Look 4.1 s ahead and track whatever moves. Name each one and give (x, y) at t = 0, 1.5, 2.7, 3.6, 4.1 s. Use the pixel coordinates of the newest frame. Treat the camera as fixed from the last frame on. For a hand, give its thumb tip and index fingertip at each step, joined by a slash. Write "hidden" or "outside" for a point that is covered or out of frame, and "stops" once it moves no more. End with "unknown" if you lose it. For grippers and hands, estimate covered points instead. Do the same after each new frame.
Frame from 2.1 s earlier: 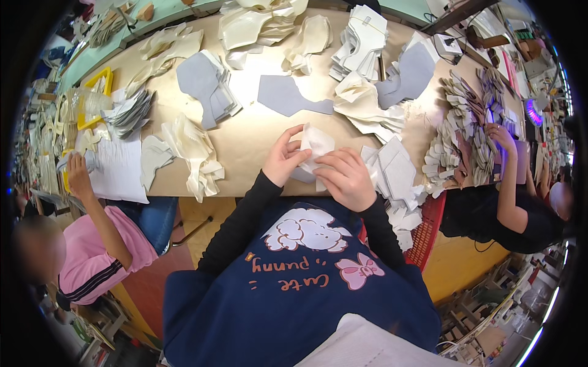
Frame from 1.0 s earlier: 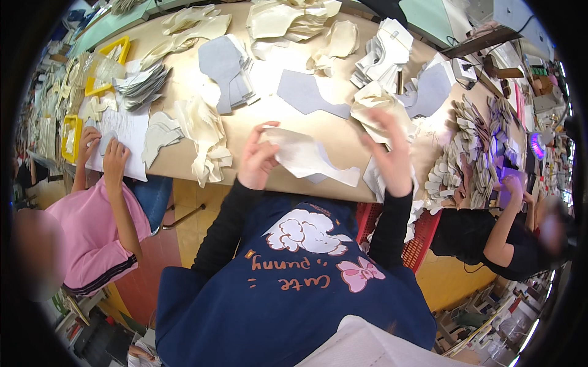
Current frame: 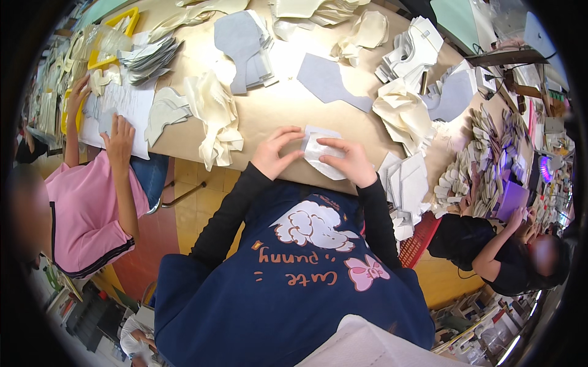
gray fabric shoe piece: (314, 133) (314, 133) (322, 149) (330, 155) (323, 162)
left hand: (299, 152)/(302, 136) (303, 146)/(307, 133) (332, 173)/(343, 148) (329, 165)/(330, 132) (315, 148)/(322, 133)
right hand: (322, 159)/(319, 142) (318, 155)/(312, 137) (361, 172)/(363, 160) (344, 182)/(361, 160) (330, 162)/(340, 138)

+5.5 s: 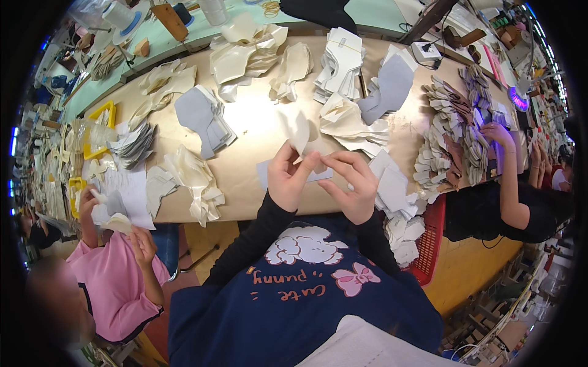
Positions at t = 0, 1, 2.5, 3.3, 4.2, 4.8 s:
white adhesive lining piece: (315, 151) (371, 134) (371, 134) (371, 134) (271, 167) (274, 175)
glossy cream backing sheet: (298, 130) (214, 140) (290, 173) (403, 146) (363, 123) (254, 97)
left hand: (315, 154)/(312, 144) (227, 154)/(229, 136) (256, 181)/(255, 168) (333, 176)/(338, 159) (256, 176)/(253, 154) (262, 185)/(257, 166)
right hand: (324, 174)/(328, 155) (393, 123)/(399, 115) (291, 172)/(286, 161) (411, 147)/(413, 135) (372, 132)/(374, 109) (265, 100)/(255, 85)

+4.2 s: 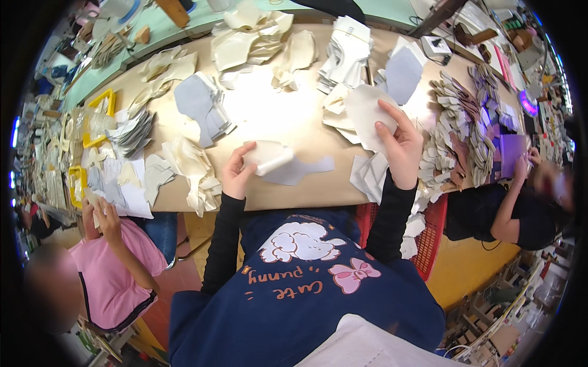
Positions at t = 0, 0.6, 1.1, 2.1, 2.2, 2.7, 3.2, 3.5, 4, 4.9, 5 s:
white adhesive lining piece: (271, 158) (273, 166) (277, 170) (283, 171) (282, 169) (283, 168) (282, 168) (282, 167) (283, 167) (290, 163) (291, 162)
glossy cream backing sheet: (368, 116) (255, 85) (257, 96) stops
left hand: (255, 166)/(253, 143) (262, 175)/(256, 156) (274, 180)/(268, 157) (267, 179)/(262, 165) (266, 176)/(262, 165) (266, 176)/(263, 166) (267, 175)/(264, 161) (267, 175)/(265, 160) (270, 174)/(268, 159) (305, 179)/(304, 155) (304, 180)/(311, 159)
right hand: (377, 127)/(381, 102) (267, 88)/(257, 73) (283, 171)/(283, 150) (289, 172)/(284, 164) (288, 170)/(283, 161) unknown

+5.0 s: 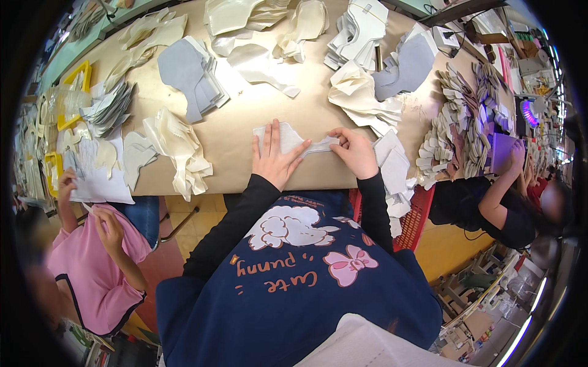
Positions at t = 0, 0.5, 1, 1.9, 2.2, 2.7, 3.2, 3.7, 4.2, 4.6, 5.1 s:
gray fabric shoe piece: (286, 139) (284, 140) (284, 140) (286, 150) (275, 148) (319, 174) (376, 154) hidden hidden hidden hidden
white adhesive lining piece: (288, 140) (285, 141) (285, 141) (285, 149) (275, 147) (319, 173) (376, 154) hidden hidden hidden hidden
stack of lined shoe pieces: (391, 162) (391, 162) (391, 162) (391, 162) (391, 162) (391, 162) (379, 161) (373, 174) (348, 157) (349, 159) (346, 156)
left hand: (299, 158)/(308, 138) (297, 159)/(309, 140) (294, 157)/(292, 128) (276, 181)/(286, 176) (267, 184)/(277, 175) (301, 162)/(311, 153) (362, 150)/(344, 131) (355, 181)/(360, 158) (320, 164)/(318, 122) (329, 160)/(328, 132) (332, 159)/(328, 127)
right hand: (333, 147)/(332, 135) (330, 147)/(334, 127) (336, 143)/(344, 120) (333, 161)/(334, 126) (342, 159)/(330, 129) (329, 176)/(341, 143) (381, 167)/(400, 152) (370, 182)/(381, 164) (332, 160)/(356, 127) (343, 164)/(344, 142) (343, 161)/(350, 142)

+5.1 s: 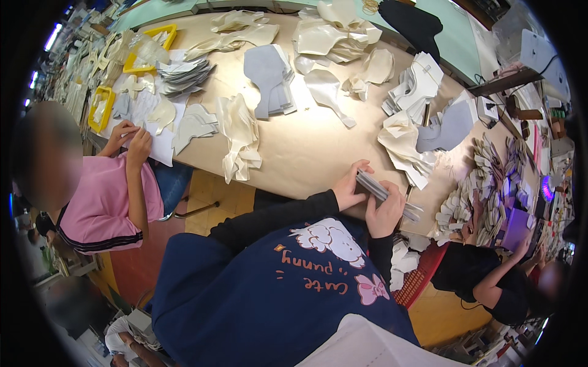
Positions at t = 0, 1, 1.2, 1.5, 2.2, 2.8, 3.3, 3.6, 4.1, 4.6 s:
stack of lined shoe pieces: (379, 190) (440, 203) (437, 206) (433, 205) (433, 213) stops
pile of cream backing sheets: (405, 150) (405, 150) (405, 150) (405, 150) (405, 150) (400, 143) (409, 151) (355, 136) (344, 135) (359, 128)
left hand: (364, 193)/(369, 163) (338, 157)/(343, 150) (331, 153)/(335, 145) (315, 147)/(319, 139) outside (157, 362)/outside (133, 357)/outside (163, 351)/outside (325, 137)/(317, 111) (317, 117)/(323, 104)
right hand: (374, 196)/(385, 180) (430, 187)/(447, 182) (438, 191)/(453, 184) (431, 193)/(444, 187) (398, 153)/(420, 140) (410, 159)/(415, 153) (427, 163)/(428, 159) (372, 144)/(381, 134) (392, 156)/(412, 148) (388, 153)/(401, 152)

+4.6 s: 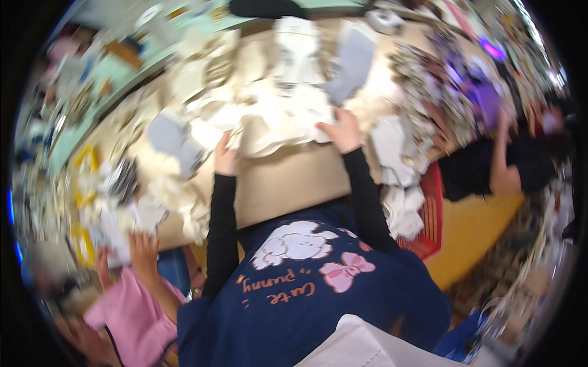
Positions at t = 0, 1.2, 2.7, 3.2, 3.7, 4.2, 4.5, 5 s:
pile of cream backing sheets: (268, 128) (227, 114) stops
stack of gray fabric pieces: (173, 139) (169, 136) (239, 156) (280, 164) (289, 177) (285, 175) (295, 174) (287, 176)
glossy cream backing sheet: hidden (206, 133) (206, 133) (206, 133) (206, 133) (206, 133) (206, 133) (201, 108)
left hand: (236, 142)/(234, 128) (199, 143)/(154, 134) (266, 190)/(237, 169) (266, 194)/(264, 152) (282, 203)/(292, 165) (259, 188)/(278, 164) (269, 176)/(271, 147) (218, 121)/(206, 105)
right hand: (317, 126)/(330, 116) (353, 106)/(353, 103) (254, 144)/(236, 146) (320, 144)/(298, 137) (298, 173)/(305, 142) (297, 172)/(303, 143) (312, 173)/(317, 148) (307, 170)/(306, 162)

